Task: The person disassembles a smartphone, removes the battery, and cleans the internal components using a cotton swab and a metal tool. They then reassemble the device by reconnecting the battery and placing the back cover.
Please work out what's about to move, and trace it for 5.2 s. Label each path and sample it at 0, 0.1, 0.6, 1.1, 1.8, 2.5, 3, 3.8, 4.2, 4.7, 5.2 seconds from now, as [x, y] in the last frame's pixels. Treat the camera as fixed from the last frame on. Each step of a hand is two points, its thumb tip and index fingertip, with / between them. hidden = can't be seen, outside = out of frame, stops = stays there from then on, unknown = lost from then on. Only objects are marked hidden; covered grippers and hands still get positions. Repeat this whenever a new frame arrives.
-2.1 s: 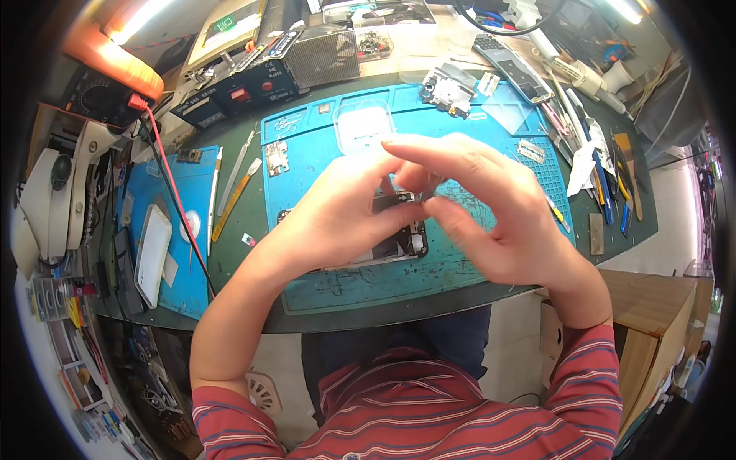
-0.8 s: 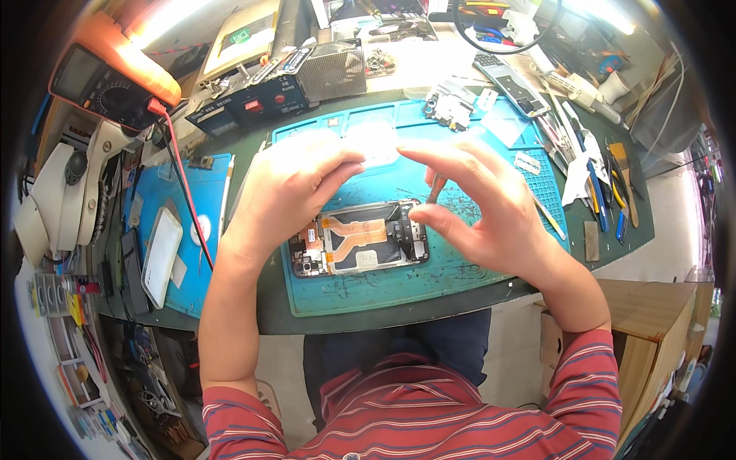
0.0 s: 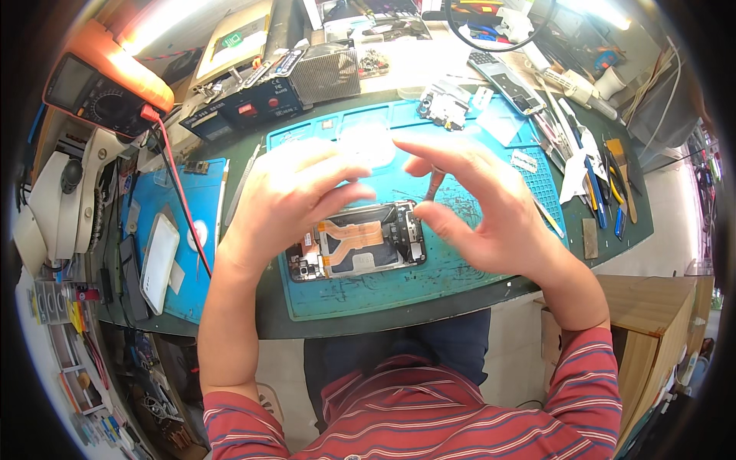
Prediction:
small metal precision screwdriver: [436, 183] [440, 182] [443, 188] [443, 188] [439, 212] [439, 217] [441, 204] [447, 197] [441, 198] [437, 209] [460, 195]
left hand: [359, 192]/[359, 169] [353, 185]/[368, 169] [394, 228]/[404, 204] [358, 159]/[358, 149] [417, 243]/[425, 224] [432, 245]/[435, 190] [432, 241]/[425, 204] [407, 235]/[406, 222] [406, 237]/[406, 223] [431, 241]/[422, 210] [411, 227]/[406, 210]
right hand: [443, 196]/[402, 138] [443, 197]/[401, 141] [437, 198]/[417, 129] [433, 202]/[405, 142] [431, 228]/[403, 187] [430, 232]/[401, 184] [429, 232]/[402, 172] [447, 202]/[423, 136] [439, 205]/[410, 147] [430, 224]/[399, 172] [449, 204]/[447, 128]

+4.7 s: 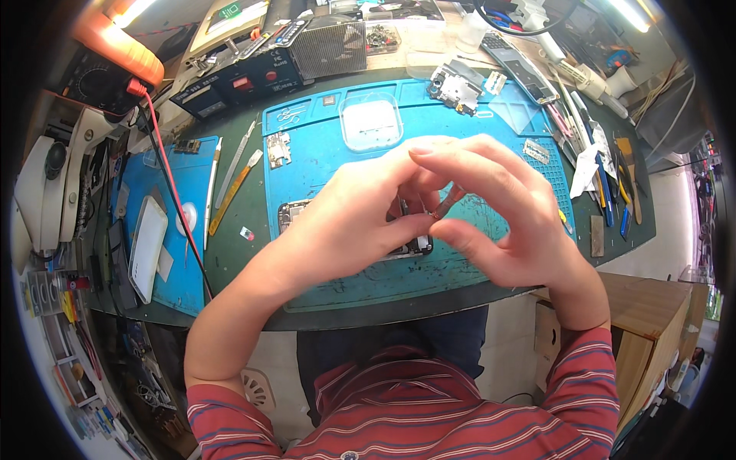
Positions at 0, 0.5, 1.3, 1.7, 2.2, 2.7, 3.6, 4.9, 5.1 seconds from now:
small metal precision screwdriver: [453, 195] [481, 182] [436, 209] [433, 205] [424, 202] [425, 199] [428, 204] [424, 209] [423, 209]
left hand: [440, 231]/[431, 196] [417, 214]/[413, 196] [400, 210]/[413, 184] [429, 231]/[425, 204] [435, 242]/[413, 214] [436, 241]/[431, 213] [431, 233]/[415, 214] [422, 228]/[404, 214] [418, 226]/[393, 212]
right hand: [442, 212]/[414, 151] [465, 191]/[472, 106] [425, 227]/[404, 173] [433, 214]/[401, 170] [422, 211]/[383, 161] [418, 208]/[392, 150] [418, 222]/[385, 170] [415, 225]/[376, 184] [412, 213]/[370, 171]

